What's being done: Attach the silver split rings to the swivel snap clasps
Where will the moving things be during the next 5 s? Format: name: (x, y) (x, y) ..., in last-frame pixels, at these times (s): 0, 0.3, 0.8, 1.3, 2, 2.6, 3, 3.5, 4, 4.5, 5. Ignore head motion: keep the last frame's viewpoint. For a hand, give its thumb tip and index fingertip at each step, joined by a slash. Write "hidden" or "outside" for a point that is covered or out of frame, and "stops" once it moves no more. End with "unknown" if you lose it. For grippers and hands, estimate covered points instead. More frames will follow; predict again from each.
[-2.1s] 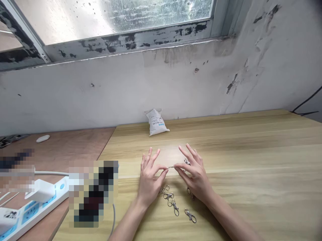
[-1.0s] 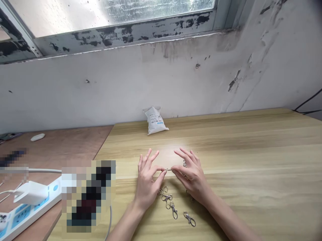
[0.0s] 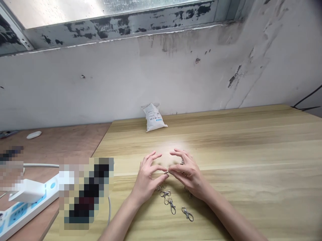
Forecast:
silver swivel snap clasp: (169, 171) (169, 175) (169, 173) (166, 171) (168, 168) (169, 166) (168, 170) (170, 168) (179, 160) (177, 164) (177, 164)
silver split ring: (167, 173) (167, 176) (166, 175) (163, 171) (164, 169) (166, 167) (164, 171) (166, 169) (176, 160) stops
left hand: (166, 174)/(167, 172) (166, 180)/(172, 173) (162, 174)/(163, 176) (158, 171)/(161, 176) (160, 169)/(163, 171) (162, 169)/(165, 168) (160, 170)/(161, 175) (162, 170)/(164, 171) (162, 175)/(164, 174) (164, 185)/(163, 183) (164, 178)/(164, 182)
right hand: (172, 170)/(168, 171) (172, 173)/(167, 174) (173, 172)/(171, 174) (171, 173)/(170, 175) (172, 170)/(171, 171) (173, 167)/(172, 169) (172, 170)/(171, 172) (174, 167)/(173, 169) (181, 159)/(181, 161) (186, 167)/(194, 176) (193, 187)/(192, 189)

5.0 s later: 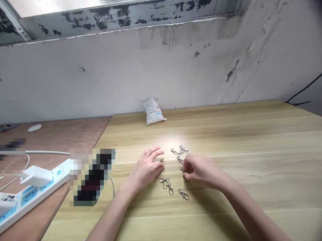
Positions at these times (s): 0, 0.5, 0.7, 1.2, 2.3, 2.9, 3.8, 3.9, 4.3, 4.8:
silver swivel snap clasp: (183, 171) (173, 163) (169, 165) (169, 161) (167, 161) (165, 161) (163, 164) (163, 164) (174, 153) (176, 156)
silver split ring: (163, 169) (164, 165) (164, 166) (166, 162) (165, 162) (164, 161) (162, 163) (162, 163) (172, 151) (173, 156)
silver split ring: hidden hidden hidden hidden hidden hidden hidden hidden (155, 174) (151, 168)
left hand: (162, 165)/(163, 168) (162, 162)/(161, 166) (162, 162)/(161, 166) (162, 161)/(163, 163) (164, 161)/(167, 162) (163, 163)/(163, 159) (159, 161)/(161, 165) (159, 162)/(161, 166) (157, 163)/(157, 162) (158, 170)/(161, 170)
right hand: (189, 173)/(188, 174) (175, 162)/(175, 166) (172, 165)/(172, 166) (174, 160)/(174, 162) (168, 160)/(165, 160) (169, 161)/(163, 160) (167, 163)/(167, 169) (166, 164)/(166, 171) (177, 153)/(177, 155) (192, 180)/(191, 178)

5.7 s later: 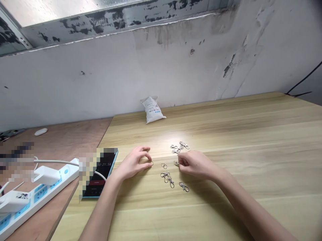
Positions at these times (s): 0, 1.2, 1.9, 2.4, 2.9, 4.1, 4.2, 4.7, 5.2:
silver swivel snap clasp: (177, 163) (176, 162) (176, 162) (176, 161) (175, 161) (165, 155) (165, 155) (169, 151) (166, 155)
silver split ring: (152, 163) (155, 161) (155, 159) (157, 158) (158, 159) (163, 153) (162, 152) (160, 153) (163, 157)
left hand: (152, 164)/(151, 163) (157, 163)/(155, 163) (155, 160)/(153, 161) (157, 158)/(153, 160) (158, 159)/(156, 162) (165, 157)/(165, 158) (165, 157)/(165, 157) (159, 153)/(159, 155) (160, 155)/(160, 158)
right hand: (185, 166)/(185, 168) (182, 164)/(184, 166) (182, 164)/(183, 166) (182, 163)/(183, 165) (182, 163)/(182, 166) (166, 155)/(165, 161) (167, 155)/(166, 161) (172, 152)/(170, 154) (171, 155)/(169, 156)

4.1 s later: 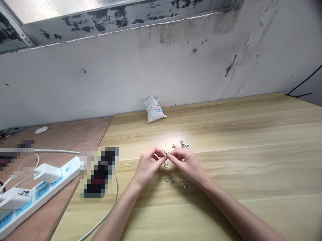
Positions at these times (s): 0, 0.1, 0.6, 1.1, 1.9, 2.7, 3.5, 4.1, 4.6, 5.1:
silver swivel snap clasp: (167, 154) (166, 154) (170, 150) (167, 154) (169, 156) (169, 155) (169, 154) (169, 152) (169, 153) (174, 153)
silver split ring: (164, 152) (164, 151) (162, 153) (164, 156) (167, 156) (167, 155) (167, 155) (166, 153) (165, 154) (173, 153)
left hand: (167, 156)/(166, 157) (166, 156)/(167, 157) (160, 152)/(160, 155) (161, 154)/(161, 157) (166, 157)/(168, 157) (164, 156)/(166, 157) (165, 159)/(167, 156) (163, 155)/(166, 156) (162, 154)/(163, 155) (161, 161)/(161, 159)
right hand: (168, 154)/(167, 160) (168, 155)/(167, 160) (174, 151)/(172, 154) (172, 154)/(170, 155) (172, 155)/(171, 157) (171, 154)/(170, 156) (173, 153)/(170, 155) (173, 153)/(170, 153) (174, 152)/(171, 154) (176, 150)/(175, 152)

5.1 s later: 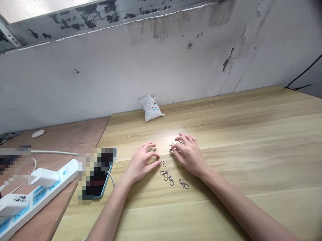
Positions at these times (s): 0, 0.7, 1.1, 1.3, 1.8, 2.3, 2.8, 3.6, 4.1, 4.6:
silver swivel snap clasp: (171, 181) (171, 177) (173, 178) (172, 175) (172, 168) hidden hidden hidden (168, 166) (171, 170)
silver split ring: (163, 163) (163, 163) (163, 163) (166, 162) (167, 163) (167, 162) (165, 160) (165, 158) stops
left hand: (159, 161)/(159, 159) (163, 163)/(164, 161) (164, 162)/(166, 162) (165, 163)/(166, 162) (165, 163)/(165, 163) (165, 163)/(168, 164) (163, 161)/(164, 162) stops
right hand: (174, 149)/(173, 150) (175, 174)/(176, 176) (179, 178)/(177, 178) (179, 176)/(175, 176) (176, 166)/(175, 168) (170, 161)/(168, 164) (168, 159)/(167, 163) (168, 159)/(170, 163) (169, 160)/(167, 162) (177, 169)/(176, 170)

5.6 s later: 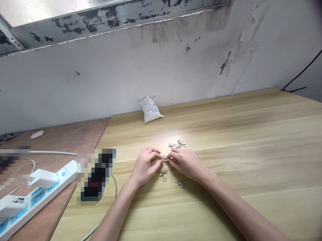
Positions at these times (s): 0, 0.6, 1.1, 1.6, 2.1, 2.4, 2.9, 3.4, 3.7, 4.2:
silver swivel snap clasp: (166, 159) (165, 156) (166, 157) (166, 157) (165, 156) (165, 157) (164, 158) (164, 158) (164, 160) (159, 155)
silver split ring: (164, 158) (163, 157) (163, 157) (164, 157) (164, 155) (164, 157) (163, 158) (163, 158) (162, 160) (158, 153)
left hand: (161, 160)/(162, 161) (160, 159)/(161, 161) (160, 158)/(161, 160) (162, 159)/(164, 161) (161, 157)/(163, 158) (163, 158)/(163, 159) (163, 160)/(162, 159) (162, 160)/(161, 163) (160, 160)/(161, 165) (156, 154)/(158, 155)
right hand: (169, 158)/(170, 161) (168, 155)/(169, 158) (168, 154)/(169, 154) (165, 156)/(167, 158) (166, 158)/(164, 159) (167, 158)/(166, 159) (166, 160)/(166, 160) (166, 160)/(167, 162) stops

